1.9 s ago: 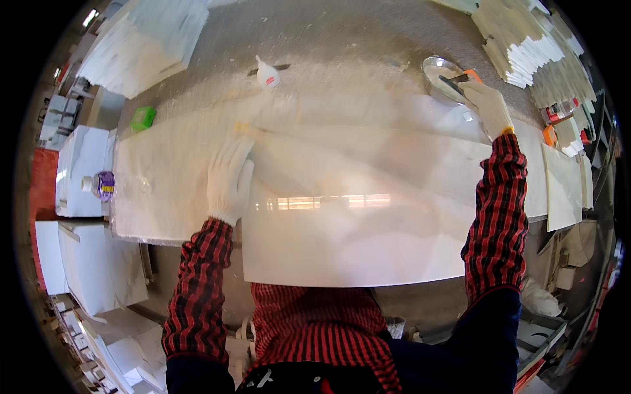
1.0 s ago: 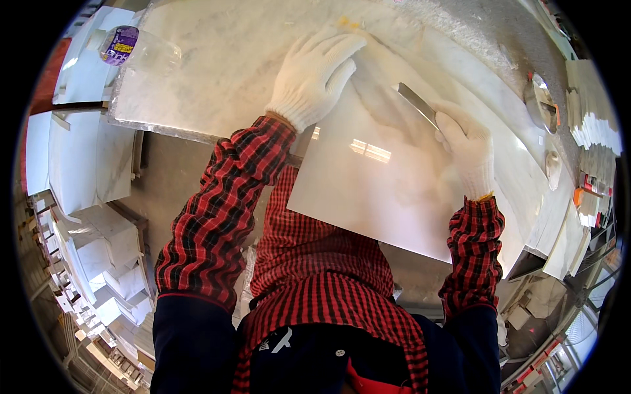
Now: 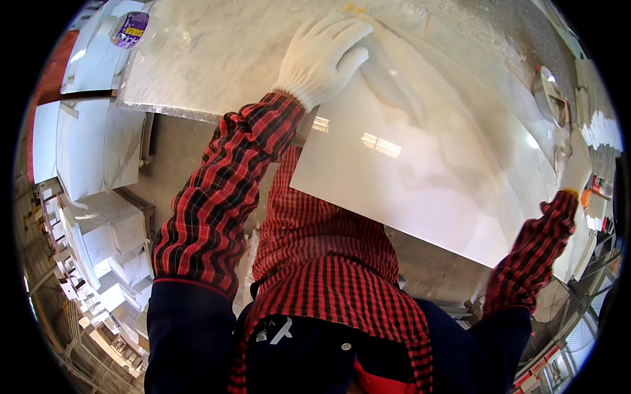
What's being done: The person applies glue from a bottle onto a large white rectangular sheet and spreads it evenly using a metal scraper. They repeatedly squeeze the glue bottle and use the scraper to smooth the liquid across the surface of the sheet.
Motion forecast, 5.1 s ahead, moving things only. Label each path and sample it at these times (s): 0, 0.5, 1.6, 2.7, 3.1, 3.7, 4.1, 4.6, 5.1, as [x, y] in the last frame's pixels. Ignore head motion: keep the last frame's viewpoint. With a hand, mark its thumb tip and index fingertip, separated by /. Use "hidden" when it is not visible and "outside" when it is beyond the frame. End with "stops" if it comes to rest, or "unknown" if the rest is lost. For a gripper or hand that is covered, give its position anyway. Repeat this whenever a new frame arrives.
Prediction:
small white glue bottle with red label: hidden hidden hidden outside outside outside outside [359, 91] [368, 91]
flat metal scraper blade: [564, 135] [469, 110] [436, 99] [412, 100] [409, 91] [499, 132] [496, 123] [494, 118] [494, 117]
left hand: [362, 51]/[367, 28] [360, 51]/[366, 28] [353, 45]/[364, 27] outside outside outside [350, 7]/[340, 4] [348, 98]/[339, 94] [361, 91]/[348, 93]
right hand: [572, 135]/[574, 122] [490, 126]/[484, 113] [452, 118]/[445, 96] [422, 128]/[421, 107] [424, 116]/[422, 96] [496, 143]/[502, 129] [494, 135]/[501, 124] stops

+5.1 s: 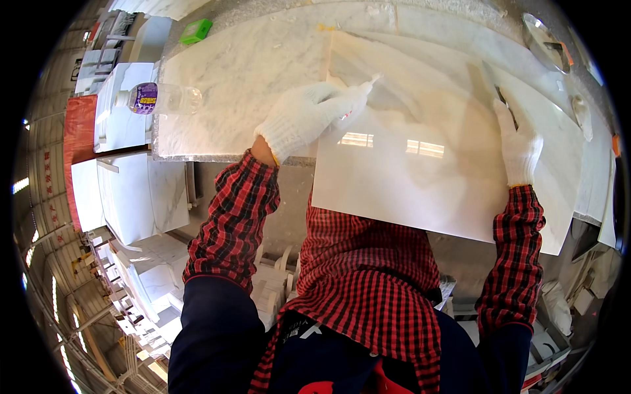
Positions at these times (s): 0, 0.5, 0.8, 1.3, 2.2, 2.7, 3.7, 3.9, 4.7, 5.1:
small white glue bottle with red label: [352, 102] [352, 103] [352, 102] [352, 102] outside outside stops
flat metal scraper blade: [495, 87] [495, 86] [495, 85] [495, 85] [488, 91] [481, 85] [547, 43] [546, 38] [568, 61] [542, 48]
left hand: [351, 104]/[345, 108] [350, 102]/[344, 107] [350, 99]/[344, 106] [349, 100]/[344, 107] outside [326, 18]/[309, 0] [323, 84]/[311, 62] stops
right hand: [500, 103]/[504, 91] [500, 103]/[504, 91] [499, 102]/[503, 90] [498, 102]/[503, 90] [492, 109]/[498, 95] [487, 104]/[494, 92] [561, 65]/[552, 57] [559, 57]/[549, 54] [578, 71]/[566, 64] [563, 63]/[551, 58]

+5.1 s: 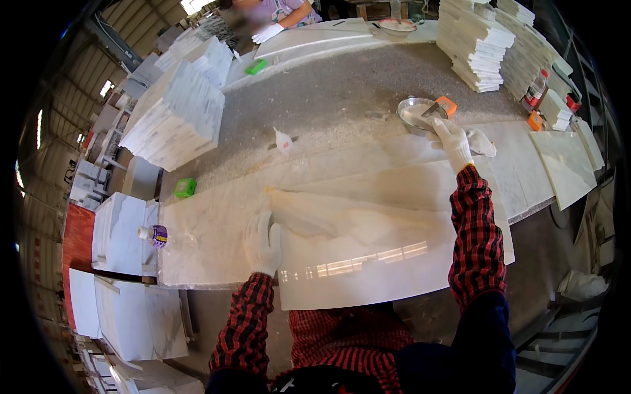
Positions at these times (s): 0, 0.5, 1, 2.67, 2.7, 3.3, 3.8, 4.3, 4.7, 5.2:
flat metal scraper blade: [422, 120] [401, 145] [401, 145] [397, 143] [397, 141] [383, 147] [399, 195] [413, 164] [447, 118] [451, 114]
left hand: [277, 228]/[268, 215] [277, 228]/[269, 215] [277, 227]/[271, 217] [277, 226]/[271, 215] [277, 227]/[271, 215] [279, 224]/[273, 214] [281, 223]/[271, 209] [287, 229]/[278, 210] stops
right hand: [438, 119]/[432, 122] [440, 119]/[438, 118] [439, 126]/[435, 121] [407, 138]/[403, 134] [406, 138]/[403, 134] [397, 145]/[396, 137] [407, 195]/[407, 185] [427, 170]/[425, 162] [454, 111]/[451, 106] [459, 107]/[457, 103]

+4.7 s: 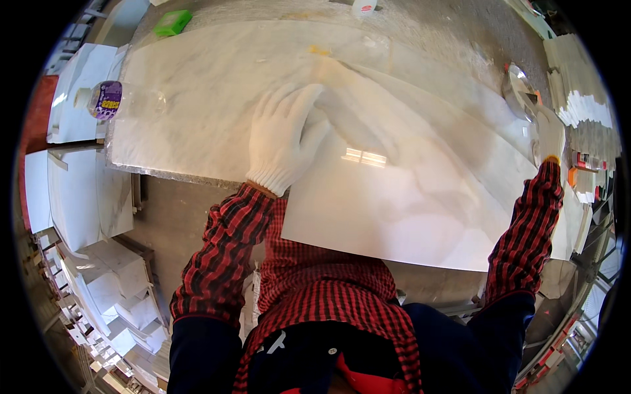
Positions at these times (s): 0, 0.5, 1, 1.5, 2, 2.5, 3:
flat metal scraper blade: [529, 111] [531, 110] [529, 106] [529, 111] [529, 110] [533, 112] [471, 112]
left hand: [320, 123]/[318, 88] [320, 125]/[316, 88] [334, 137]/[346, 102] [351, 133]/[371, 90] [346, 130]/[364, 96] [330, 138]/[332, 94] [321, 203]/[329, 173]
right hand: [541, 114]/[538, 106] [544, 113]/[541, 106] [537, 112]/[532, 104] [538, 121]/[535, 113] [539, 116]/[535, 109] [540, 116]/[538, 107] [492, 129]/[488, 118]

